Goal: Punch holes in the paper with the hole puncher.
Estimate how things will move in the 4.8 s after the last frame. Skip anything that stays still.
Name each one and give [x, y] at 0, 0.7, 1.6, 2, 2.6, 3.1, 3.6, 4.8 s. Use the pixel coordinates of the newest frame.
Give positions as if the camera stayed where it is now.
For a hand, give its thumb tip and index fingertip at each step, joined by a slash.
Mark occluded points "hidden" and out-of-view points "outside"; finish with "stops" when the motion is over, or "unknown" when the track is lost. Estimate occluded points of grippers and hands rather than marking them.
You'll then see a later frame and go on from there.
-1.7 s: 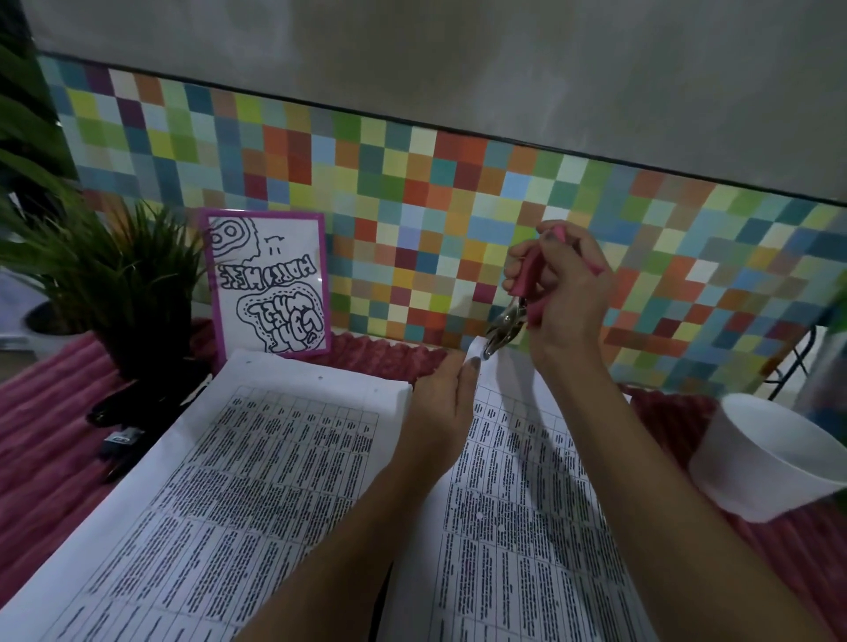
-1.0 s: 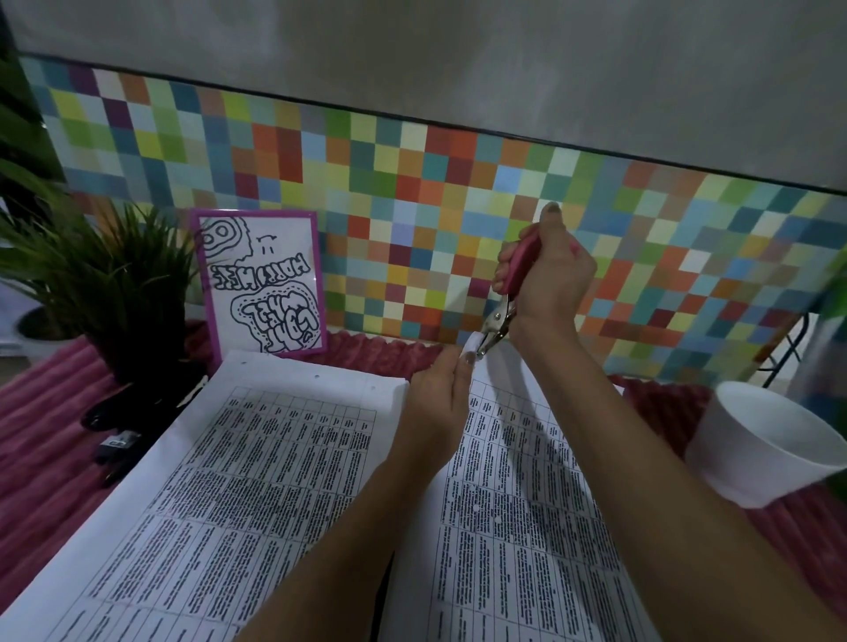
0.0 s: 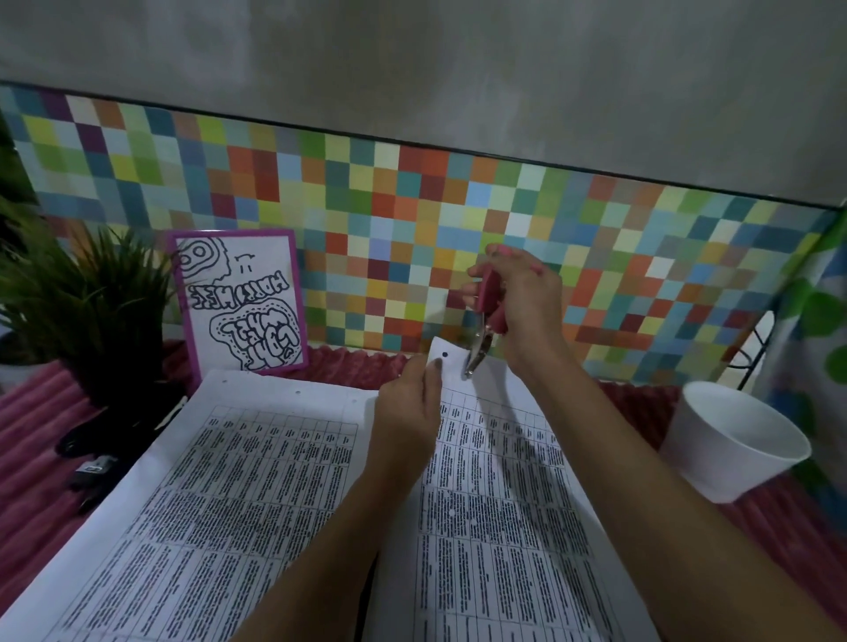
pink-handled hole puncher: [486, 326] [538, 322] [538, 322] [528, 331] [501, 343] [553, 343] [562, 342] [560, 343]
printed paper sheet: [492, 519] [502, 510] [498, 511] [497, 519] [499, 536] [497, 534] [490, 538] [497, 544]
left hand: [432, 364]/[440, 389] [427, 360]/[431, 391] [431, 359]/[436, 390] [470, 364]/[449, 337] [484, 385]/[482, 388] [467, 383]/[469, 383] [465, 382]/[466, 380] [527, 383]/[528, 369]
right hand: [491, 261]/[484, 251] [551, 246]/[533, 259] [566, 245]/[544, 269] [543, 247]/[519, 277] [505, 264]/[493, 284] [555, 270]/[536, 279] [570, 260]/[546, 279] [585, 259]/[567, 297]

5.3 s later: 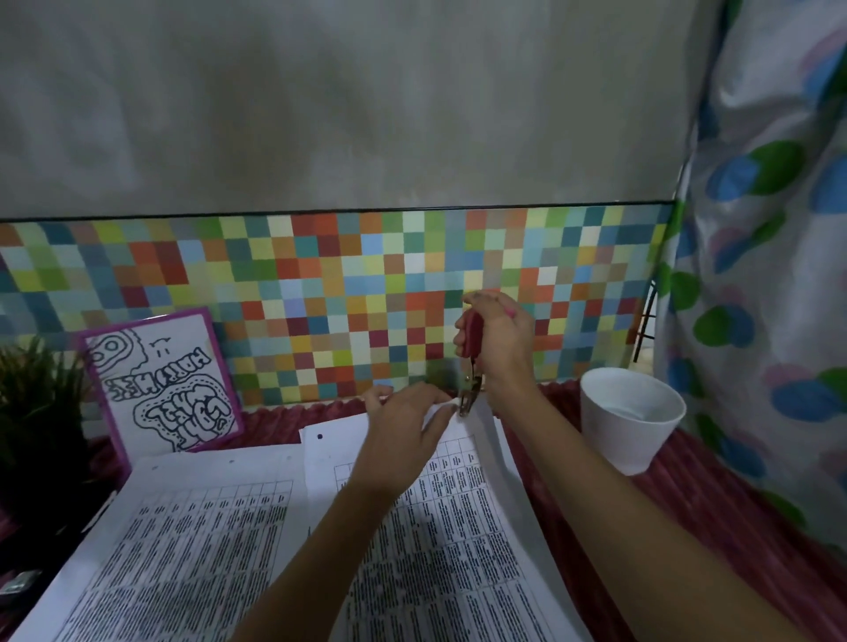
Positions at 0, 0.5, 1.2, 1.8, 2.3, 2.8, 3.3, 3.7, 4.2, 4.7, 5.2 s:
pink-handled hole puncher: [471, 364] [557, 454] [578, 367] [539, 301] [354, 494] [310, 459] [356, 414] [403, 413] [394, 423] [406, 398] [401, 390]
printed paper sheet: [430, 553] [434, 504] [430, 343] [316, 309] [106, 631] [107, 638] [151, 588] stops
printed paper sheets: hidden hidden [439, 543] [439, 543] [439, 543] [439, 543] [439, 543] [441, 508] [439, 527] [433, 526] [430, 525]
left hand: [451, 396]/[451, 405] [450, 342]/[452, 349] [372, 367]/[374, 374] [270, 356]/[272, 339] outside outside [154, 543]/[143, 509] [366, 448]/[353, 444] [348, 454]/[353, 434] [349, 440]/[356, 436] [358, 421]/[363, 429]
right hand: [475, 301]/[464, 305] [492, 425]/[484, 421] [534, 293]/[535, 305] [457, 230]/[465, 244] [299, 492]/[307, 499] [306, 481]/[316, 483] [354, 436]/[353, 437] [395, 435]/[405, 435] [383, 447]/[393, 441] [381, 416]/[384, 422] [376, 405]/[363, 387]

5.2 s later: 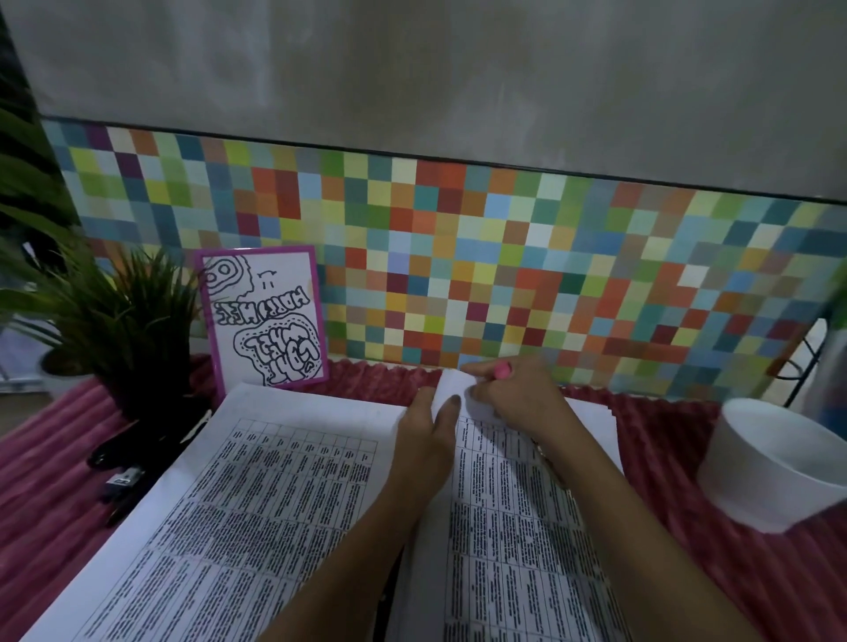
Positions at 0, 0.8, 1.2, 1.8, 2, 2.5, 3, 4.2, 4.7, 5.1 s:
pink-handled hole puncher: [504, 373] [498, 386] [496, 386] [502, 382] [514, 377] [507, 381] [515, 390] [511, 355] [551, 356] [519, 328]
printed paper sheets: [516, 527] [512, 535] [513, 538] [511, 539] [513, 537] [521, 547] stops
left hand: [451, 397]/[454, 406] [465, 402]/[451, 373] [465, 404]/[445, 364] [459, 398]/[453, 377] [459, 394]/[467, 387] [466, 392]/[464, 383] [465, 393]/[475, 384] [468, 386]/[477, 386] [479, 389]/[474, 417] [478, 392]/[486, 410]
right hand: [474, 384]/[461, 361] [466, 388]/[460, 383] [464, 386]/[461, 373] [466, 389]/[471, 392] [484, 383]/[477, 354] [487, 390]/[474, 377] [489, 408]/[465, 378] [507, 369]/[498, 380] [534, 314]/[527, 299] [557, 259]/[542, 258]

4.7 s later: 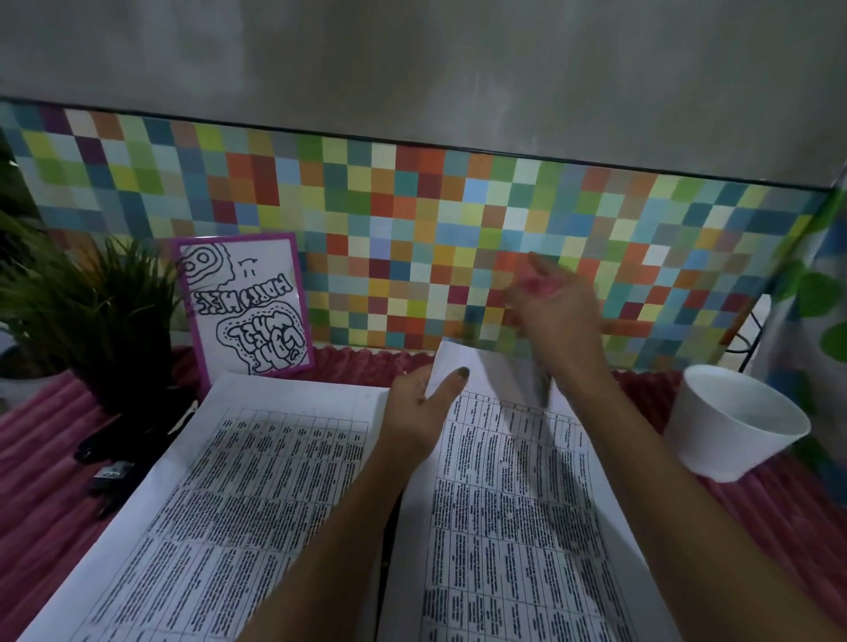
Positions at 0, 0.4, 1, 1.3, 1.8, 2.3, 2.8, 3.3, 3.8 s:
pink-handled hole puncher: [532, 331] [502, 305] [476, 304] [477, 306] [480, 308] [481, 313] [483, 318] [550, 323] [561, 320]
printed paper sheets: [513, 514] [516, 507] [510, 510] [511, 513] [512, 513] [515, 514] [517, 521] [524, 520] [530, 520]
left hand: [466, 366]/[461, 393] [465, 368]/[474, 385] [469, 366]/[483, 362] [470, 372]/[484, 375] [472, 372]/[484, 368] [460, 364]/[450, 404] [461, 367]/[458, 404] [455, 364]/[451, 402] [453, 365]/[448, 402]
right hand: [515, 292]/[508, 279] [536, 239]/[522, 238] [487, 237]/[473, 240] [484, 241]/[469, 246] [490, 243]/[478, 250] [479, 254]/[470, 251] [480, 257]/[467, 259] [552, 264]/[541, 267] [568, 261]/[555, 264]

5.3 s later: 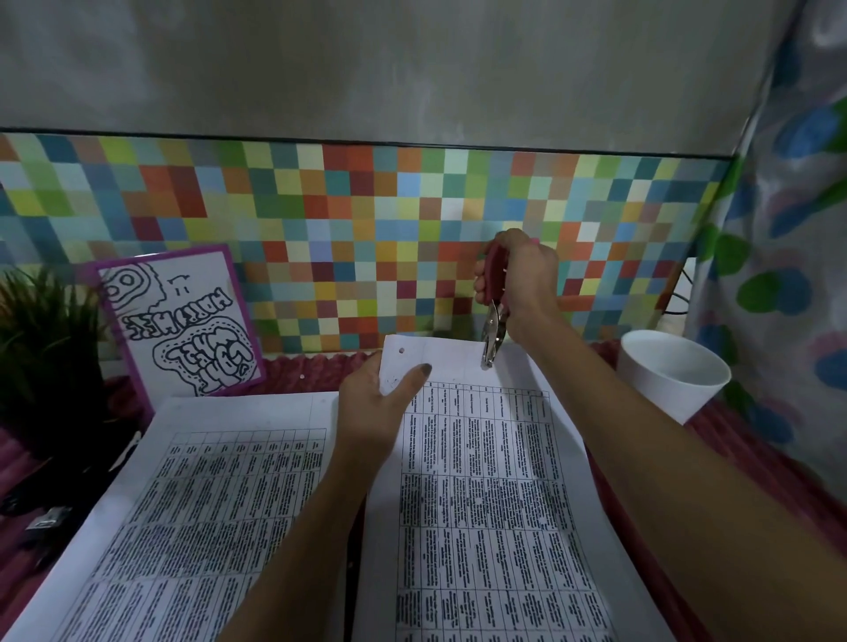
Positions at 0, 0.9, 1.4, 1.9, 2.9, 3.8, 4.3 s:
pink-handled hole puncher: [496, 308] [486, 310] [477, 313] [462, 318] [487, 319] [450, 327] [449, 333]
printed paper sheets: [484, 500] [480, 502] [470, 497] [468, 488] [482, 508] [468, 513] [467, 512]
left hand: [422, 368]/[420, 358] [437, 374]/[422, 374] [428, 370]/[411, 391] [417, 378]/[404, 399] [454, 377]/[439, 395] [442, 370]/[437, 355] [436, 375]/[436, 374]
right hand: [496, 246]/[485, 254] [492, 236]/[478, 253] [474, 259]/[462, 250] [452, 260]/[453, 241] [463, 282]/[453, 295] [439, 259]/[430, 273] [440, 267]/[424, 260]

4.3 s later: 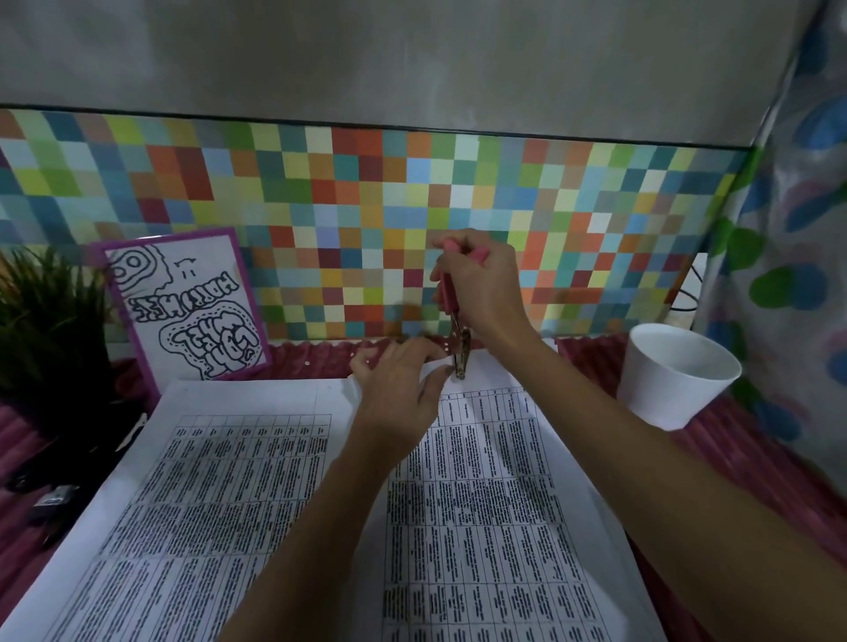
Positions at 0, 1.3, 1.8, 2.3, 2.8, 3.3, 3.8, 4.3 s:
pink-handled hole puncher: [457, 322] [598, 384] [593, 377] [589, 378] [471, 308] [488, 306] [586, 291] [562, 293]
printed paper sheets: [471, 500] [467, 485] [478, 470] [477, 468] [484, 478] stops
left hand: [442, 364]/[443, 362] [437, 346]/[411, 312] [426, 368]/[419, 352] [423, 361]/[419, 349] [440, 360]/[442, 363] [426, 349]/[427, 347] [432, 361]/[428, 344] [445, 361]/[438, 370]
right hand: [449, 255]/[433, 247] [527, 344]/[562, 346] [539, 333]/[523, 286] [541, 334]/[525, 301] [453, 317]/[436, 313] [480, 320]/[481, 327] [605, 230]/[602, 203] [583, 231]/[574, 215]

